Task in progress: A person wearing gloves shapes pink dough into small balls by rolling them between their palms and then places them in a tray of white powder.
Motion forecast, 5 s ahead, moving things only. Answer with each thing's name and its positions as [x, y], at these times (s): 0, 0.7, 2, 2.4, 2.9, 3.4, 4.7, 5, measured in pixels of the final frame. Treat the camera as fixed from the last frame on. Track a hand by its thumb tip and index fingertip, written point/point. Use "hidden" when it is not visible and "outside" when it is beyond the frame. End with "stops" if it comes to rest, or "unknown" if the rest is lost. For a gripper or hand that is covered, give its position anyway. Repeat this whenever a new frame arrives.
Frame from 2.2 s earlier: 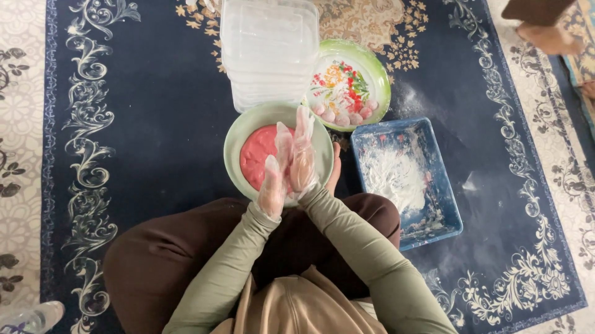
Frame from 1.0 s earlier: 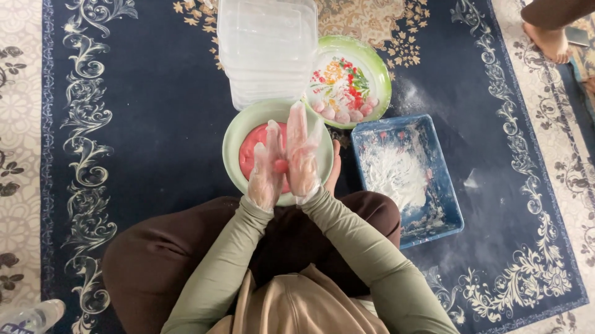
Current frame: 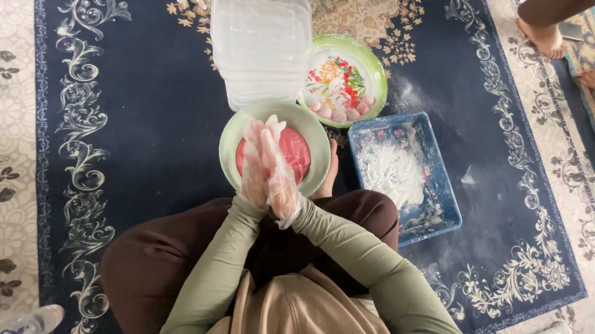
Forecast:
small pink dough ball: hidden [263, 171] [277, 154] [266, 147] hidden hidden [361, 150] [361, 150]
left hand: [280, 158]/[266, 128] [225, 141]/[266, 116] [296, 159]/[280, 139] [256, 140]/[264, 136] [244, 144]/[262, 126] [273, 151]/[263, 144] [252, 139]/[247, 115] [253, 137]/[251, 115]
right hand: [331, 142]/[271, 128] [329, 142]/[271, 123] [302, 126]/[300, 109] [322, 139]/[290, 128] [323, 148]/[278, 127] [288, 174]/[255, 150] [375, 155]/[393, 145] [376, 154]/[379, 155]

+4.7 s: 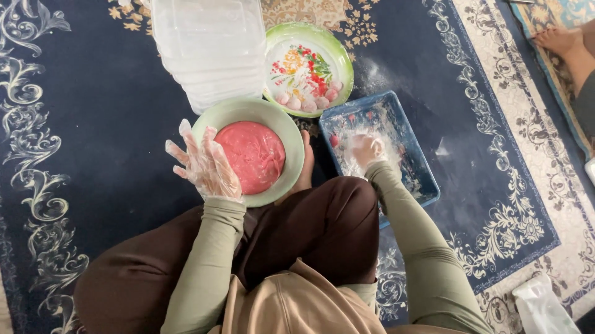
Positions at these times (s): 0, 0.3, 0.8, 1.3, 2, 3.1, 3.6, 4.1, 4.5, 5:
small pink dough ball: [335, 140] [335, 140] [335, 140] [335, 140] hidden [354, 141] hidden hidden hidden hidden
left hand: [217, 147]/[208, 122] [218, 145]/[213, 121] [221, 143]/[217, 123] [222, 142]/[217, 124] [225, 139]/[220, 125] [225, 138]/[222, 127] [226, 138]/[222, 126] stops
right hand: [349, 144]/[366, 131] [350, 143]/[353, 143] [335, 133]/[336, 134] [343, 148]/[343, 135] [329, 138]/[332, 139] [360, 138]/[356, 132] [343, 151]/[349, 140] [357, 155]/[348, 150] [361, 137]/[360, 130] [355, 135]/[354, 131]

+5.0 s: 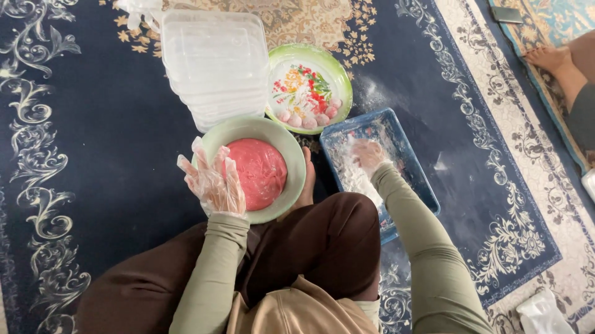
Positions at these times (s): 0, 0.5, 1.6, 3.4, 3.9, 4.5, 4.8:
sticky pink dough piece: hidden hidden hidden hidden [260, 179] [239, 165] [261, 172]
left hand: [231, 154]/[226, 145] [229, 153]/[223, 145] [233, 153]/[233, 140] [232, 157]/[222, 152] [273, 176]/[266, 153] [263, 165]/[246, 154] [275, 176]/[267, 163]
right hand: [351, 146]/[350, 143] [353, 128]/[354, 131] [280, 100]/[282, 101] [266, 192]/[274, 183] [286, 151]/[272, 158] [269, 185]/[270, 182] [269, 175]/[273, 167]

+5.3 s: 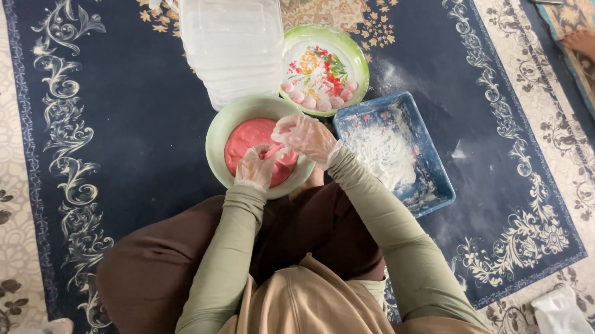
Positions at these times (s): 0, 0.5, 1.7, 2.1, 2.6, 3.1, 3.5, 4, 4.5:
sticky pink dough piece: [271, 151] [243, 137] [251, 138] [254, 141] [261, 144] [266, 142] [259, 142] [259, 147] [261, 138]
left hand: [280, 153]/[271, 149] [250, 131]/[247, 124] [262, 134]/[257, 123] [246, 128]/[255, 131] [261, 133]/[252, 132] [277, 146]/[264, 129] [266, 148]/[263, 138] [269, 147]/[265, 149] [252, 133]/[263, 133]
right hand: [275, 147]/[273, 134] [276, 170]/[287, 163] [297, 140]/[276, 135] [274, 138]/[268, 133] [303, 142]/[285, 128] [289, 150]/[287, 135] [299, 149]/[280, 134] [305, 143]/[267, 137] [293, 116]/[268, 113]

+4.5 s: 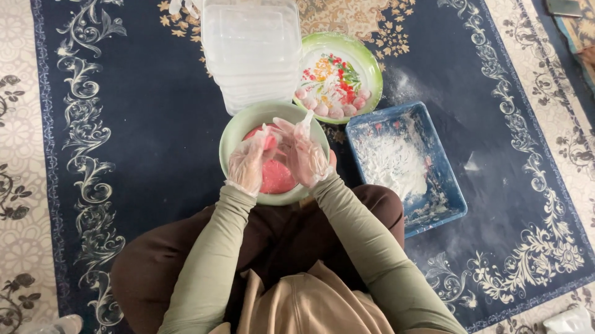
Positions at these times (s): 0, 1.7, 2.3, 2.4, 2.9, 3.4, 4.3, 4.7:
sticky pink dough piece: [270, 142] hidden [265, 153] [261, 156] [262, 139] [268, 142] [264, 141] [256, 141]
left hand: [261, 137]/[272, 136] [283, 149]/[276, 132] [265, 138]/[260, 145] [261, 139]/[256, 145] [228, 128]/[235, 136] [258, 134]/[255, 131] [257, 132]/[257, 137] [256, 132]/[256, 137]
right hand: [302, 122]/[278, 117] [286, 157]/[280, 133] [295, 133]/[279, 123] [295, 133]/[274, 127] [338, 123]/[303, 116] [333, 136]/[298, 109] [329, 130]/[291, 113] [331, 140]/[295, 108]

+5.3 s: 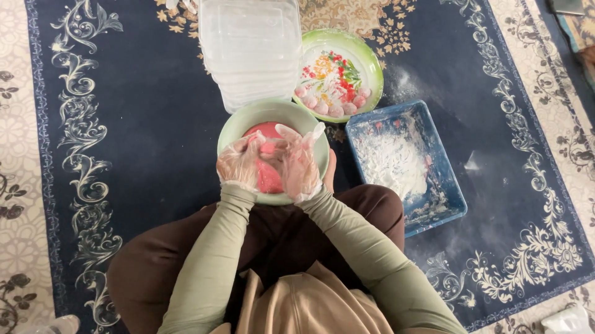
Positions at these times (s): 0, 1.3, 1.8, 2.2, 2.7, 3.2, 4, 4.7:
sticky pink dough piece: [268, 148] [269, 142] [270, 142] [275, 139] [261, 136] [244, 133] [258, 148] [249, 147]
left hand: [265, 137]/[259, 134] [277, 145]/[271, 130] [278, 148]/[272, 139] [258, 134]/[263, 137] [284, 155]/[274, 140] [253, 129]/[253, 133] [278, 147]/[265, 141] [267, 144]/[257, 140]
right hand: [316, 133]/[282, 126] [326, 137]/[305, 116] [319, 145]/[299, 121] [293, 131]/[301, 106] [293, 151]/[292, 128] [331, 154]/[287, 120] [328, 150]/[294, 144] [328, 148]/[291, 142]

